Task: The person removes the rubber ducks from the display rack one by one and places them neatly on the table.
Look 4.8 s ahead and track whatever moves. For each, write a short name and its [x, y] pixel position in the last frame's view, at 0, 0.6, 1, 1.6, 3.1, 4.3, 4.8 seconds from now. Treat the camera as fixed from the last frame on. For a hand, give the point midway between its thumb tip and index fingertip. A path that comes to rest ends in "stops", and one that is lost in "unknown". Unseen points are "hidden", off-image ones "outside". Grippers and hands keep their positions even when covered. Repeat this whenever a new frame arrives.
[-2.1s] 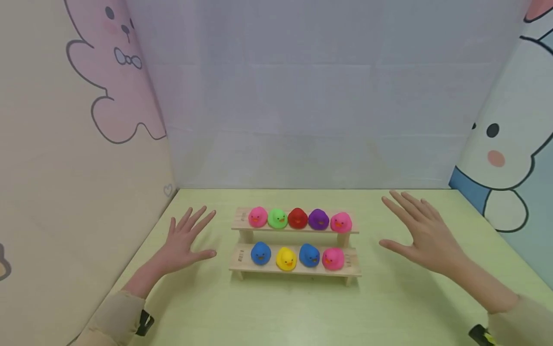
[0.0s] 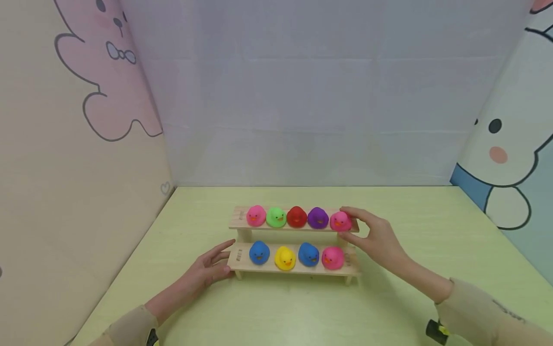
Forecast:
pink rubber duck: [340, 222] [340, 221] [343, 221] [361, 202] [365, 222] stops
right hand: [340, 223] [340, 223] [342, 222] [360, 202] [364, 220] stops

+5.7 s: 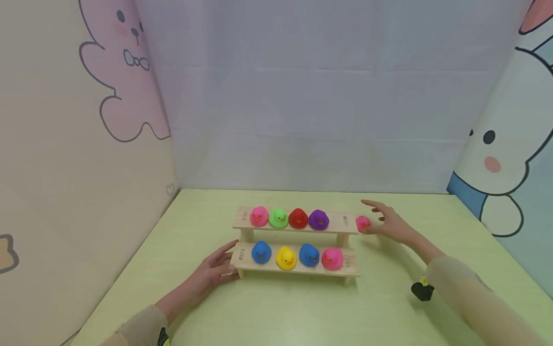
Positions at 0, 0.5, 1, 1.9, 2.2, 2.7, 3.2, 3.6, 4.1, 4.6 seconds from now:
purple rubber duck: [319, 220] [319, 220] [319, 220] [318, 221] [320, 219] [338, 202] [362, 196] [381, 194] [389, 204] [389, 215]
right hand: [361, 216] [353, 200] [336, 204] [318, 219] [320, 217] [340, 203] [364, 195] [384, 195] [392, 203] [390, 213]

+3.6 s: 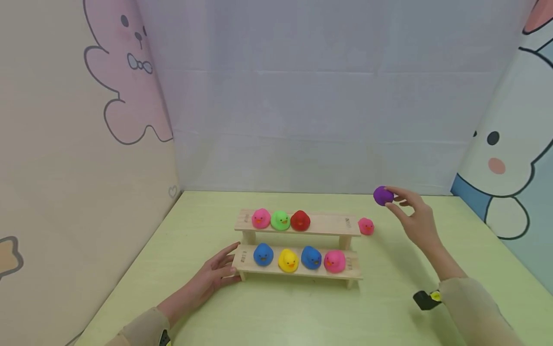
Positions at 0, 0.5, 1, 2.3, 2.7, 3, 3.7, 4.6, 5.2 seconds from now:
purple rubber duck: [384, 196] [392, 206] [392, 217] [389, 228] stops
right hand: [386, 197] [395, 205] [393, 215] [392, 226] [392, 226] [392, 225] [394, 224] [396, 210] [384, 205]

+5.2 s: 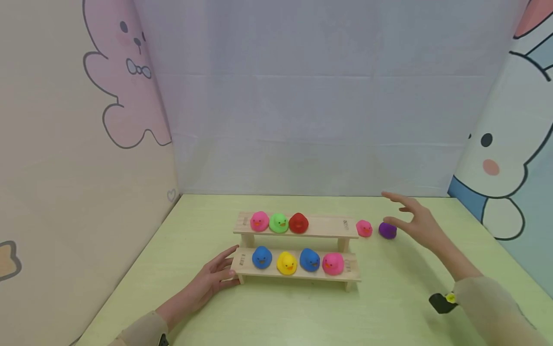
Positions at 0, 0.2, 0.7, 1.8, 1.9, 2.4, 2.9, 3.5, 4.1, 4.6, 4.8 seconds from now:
red rubber duck: [298, 223] [298, 223] [298, 223] [298, 224] [298, 224] [298, 223] [301, 224] [317, 213] [339, 201] [354, 194] [359, 195]
right hand: [382, 206] [371, 206] [337, 212] [293, 222] [293, 222] [293, 223] [296, 223] [315, 213] [337, 202] [354, 195] [359, 195]

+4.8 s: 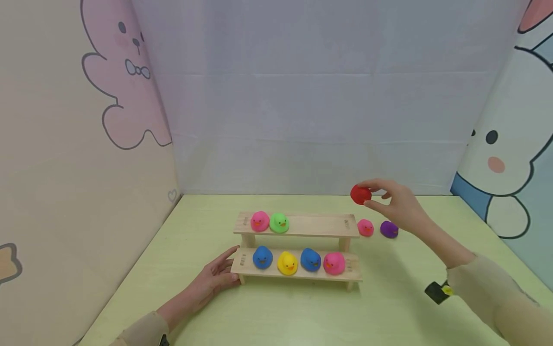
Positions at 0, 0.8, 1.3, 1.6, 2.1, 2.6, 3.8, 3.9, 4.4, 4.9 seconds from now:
red rubber duck: [360, 194] [391, 197] [405, 202] [409, 209] [412, 215] [415, 225] [418, 230] stops
right hand: [360, 195] [391, 197] [405, 202] [409, 209] [412, 215] [415, 223] [417, 228] stops

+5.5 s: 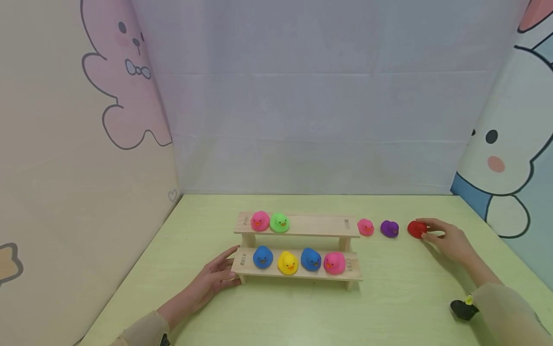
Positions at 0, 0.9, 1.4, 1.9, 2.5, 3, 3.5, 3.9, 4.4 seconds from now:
right hand: [418, 227] [416, 213] [395, 205] [361, 205] [318, 215] [294, 217] [279, 220] [278, 221] [283, 218]

